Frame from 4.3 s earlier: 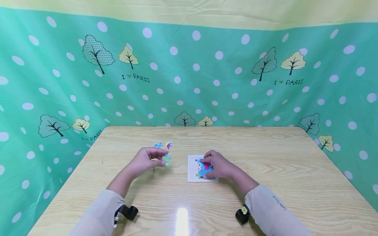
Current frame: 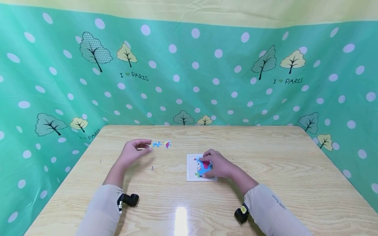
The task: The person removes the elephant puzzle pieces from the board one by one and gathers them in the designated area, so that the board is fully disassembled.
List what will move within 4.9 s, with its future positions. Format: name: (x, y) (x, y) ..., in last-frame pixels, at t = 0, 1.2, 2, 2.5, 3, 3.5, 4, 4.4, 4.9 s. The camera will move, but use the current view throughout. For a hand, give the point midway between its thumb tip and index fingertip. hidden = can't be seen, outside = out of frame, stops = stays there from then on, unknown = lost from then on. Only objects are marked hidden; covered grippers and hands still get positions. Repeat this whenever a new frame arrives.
left hand: (148, 146) (169, 151) (186, 155) (192, 160) stops

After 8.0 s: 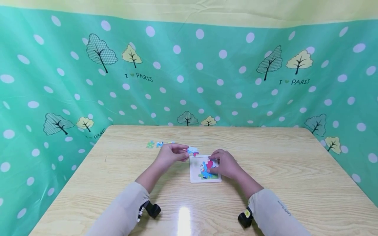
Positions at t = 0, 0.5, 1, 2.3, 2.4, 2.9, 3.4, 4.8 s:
pale blue and pink puzzle piece: (193, 151) (183, 151) (172, 151) (148, 152) (148, 152) (146, 153) (146, 153) hidden
left hand: (186, 153) (177, 153) (165, 152) (141, 154) (140, 154) (139, 155) (140, 155) (158, 149)

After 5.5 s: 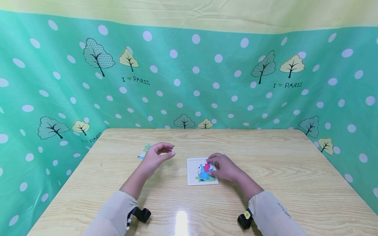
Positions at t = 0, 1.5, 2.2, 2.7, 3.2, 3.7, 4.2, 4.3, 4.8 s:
elephant face puzzle piece: (200, 170) (200, 170) (200, 170) (200, 169) (201, 168) (198, 168) (193, 165) (192, 164) (184, 161)
left hand: (172, 151) (200, 171) (199, 172) (199, 171) (199, 170) (196, 169) (190, 166) (187, 165) (180, 162)

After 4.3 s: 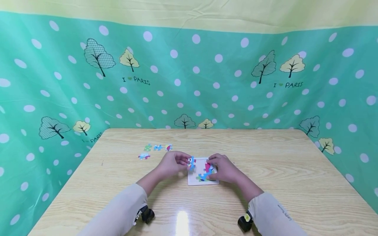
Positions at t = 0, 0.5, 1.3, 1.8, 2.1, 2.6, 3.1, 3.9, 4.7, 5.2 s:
elephant face puzzle piece: (192, 164) (185, 161) (171, 157) (164, 156) (160, 156) (157, 156) stops
left hand: (188, 165) (181, 162) (168, 159) (160, 158) (155, 159) (152, 158) (150, 157) (151, 155) (159, 152) (167, 152)

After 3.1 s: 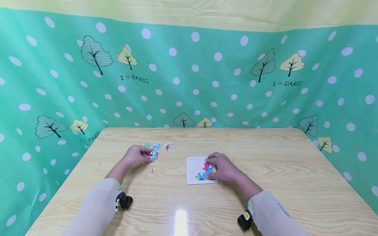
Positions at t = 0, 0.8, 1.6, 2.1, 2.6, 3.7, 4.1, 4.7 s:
left hand: (149, 156) (150, 154) (158, 151) (166, 151) (179, 156) (198, 171) (201, 177) (199, 179)

